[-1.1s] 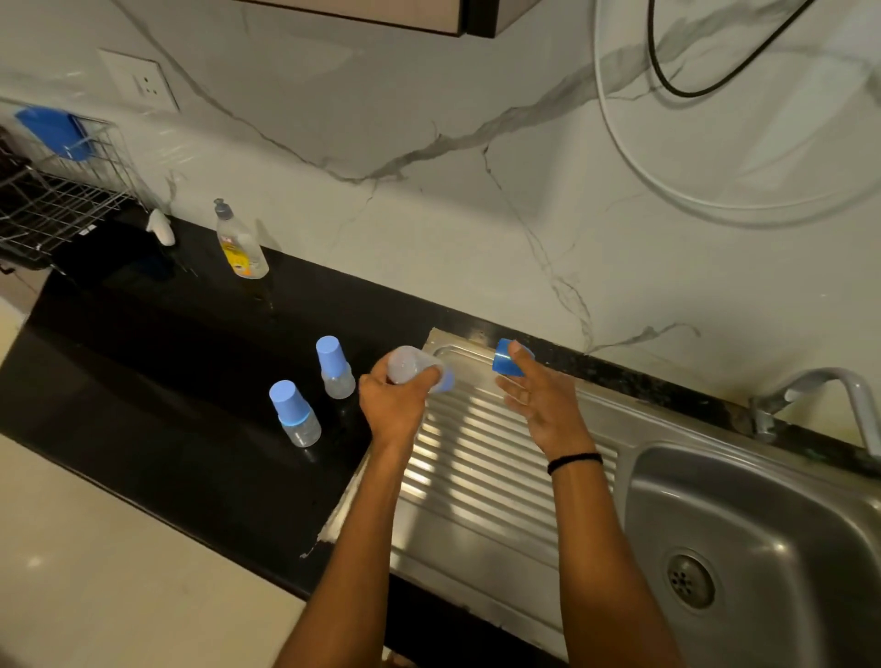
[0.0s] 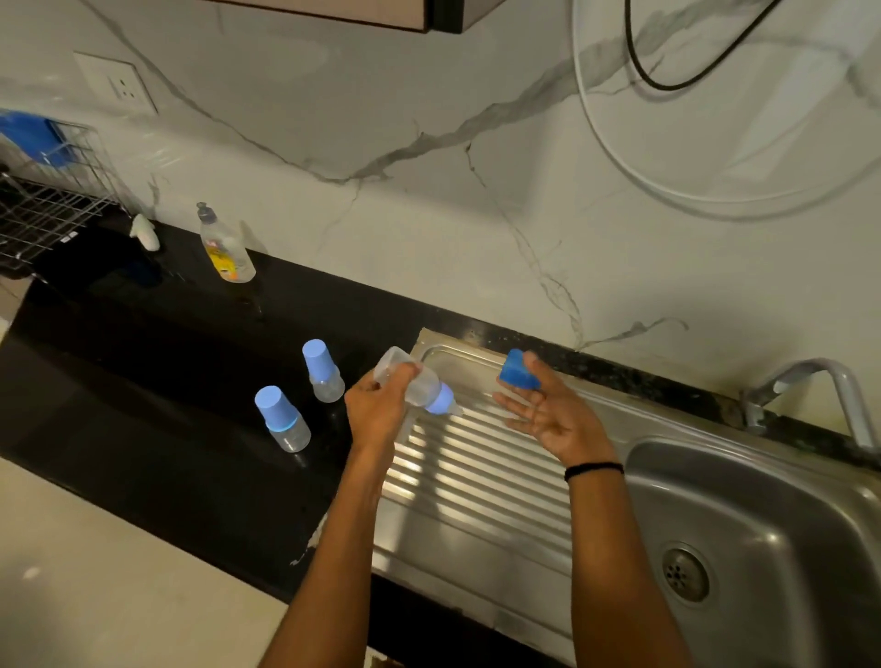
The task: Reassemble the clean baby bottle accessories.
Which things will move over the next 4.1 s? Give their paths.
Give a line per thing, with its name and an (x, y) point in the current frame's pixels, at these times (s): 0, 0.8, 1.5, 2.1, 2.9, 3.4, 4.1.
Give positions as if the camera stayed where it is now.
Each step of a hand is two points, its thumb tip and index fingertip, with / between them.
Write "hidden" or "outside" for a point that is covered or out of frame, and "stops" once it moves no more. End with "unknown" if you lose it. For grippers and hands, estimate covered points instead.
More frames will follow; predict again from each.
clear baby bottle with blue collar and teat: (414, 381) (406, 376) (417, 386) (412, 394) (403, 383) (384, 355) (356, 334)
dark blue bottle cap: (519, 369) (501, 384) (470, 387) (456, 371) (424, 357) (399, 329) (355, 314)
left hand: (416, 377)/(397, 374) (395, 363)/(401, 375) (412, 377)/(409, 384) (399, 385)/(415, 393) (389, 378)/(418, 382) (386, 384)/(364, 360) (356, 344)/(370, 347)
right hand: (516, 374)/(517, 376) (491, 402)/(496, 372) (465, 404)/(467, 371) (442, 379)/(446, 365) (395, 395)/(414, 368) (380, 364)/(389, 345) (353, 344)/(358, 326)

